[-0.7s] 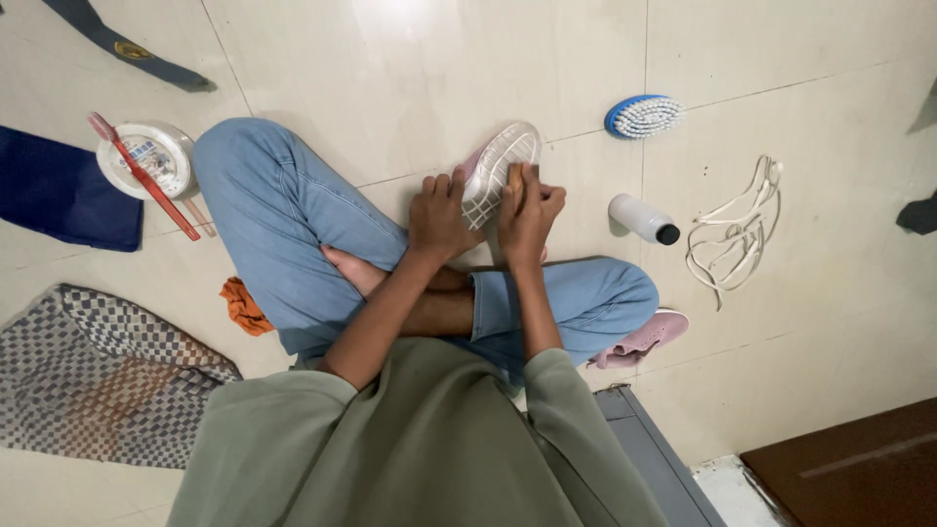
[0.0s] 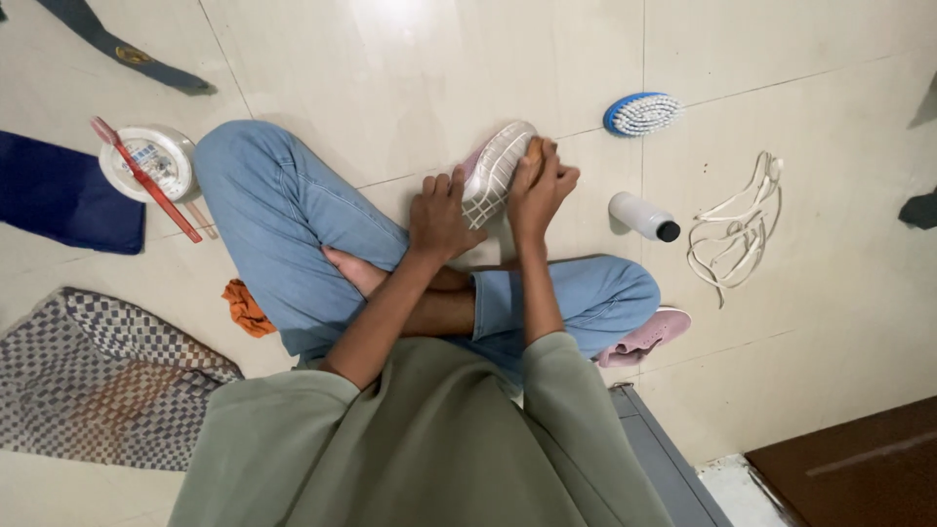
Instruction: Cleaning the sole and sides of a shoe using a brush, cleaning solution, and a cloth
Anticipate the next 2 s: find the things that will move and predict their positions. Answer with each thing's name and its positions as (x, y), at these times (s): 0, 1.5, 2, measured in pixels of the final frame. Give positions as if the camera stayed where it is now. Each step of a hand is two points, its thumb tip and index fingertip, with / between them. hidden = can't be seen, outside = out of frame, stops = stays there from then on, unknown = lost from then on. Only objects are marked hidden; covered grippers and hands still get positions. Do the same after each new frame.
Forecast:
small orange-brown brush: (533, 155) (529, 153) (512, 186)
right hand: (524, 159)/(544, 143) (519, 153)/(539, 136) (502, 185)/(522, 170)

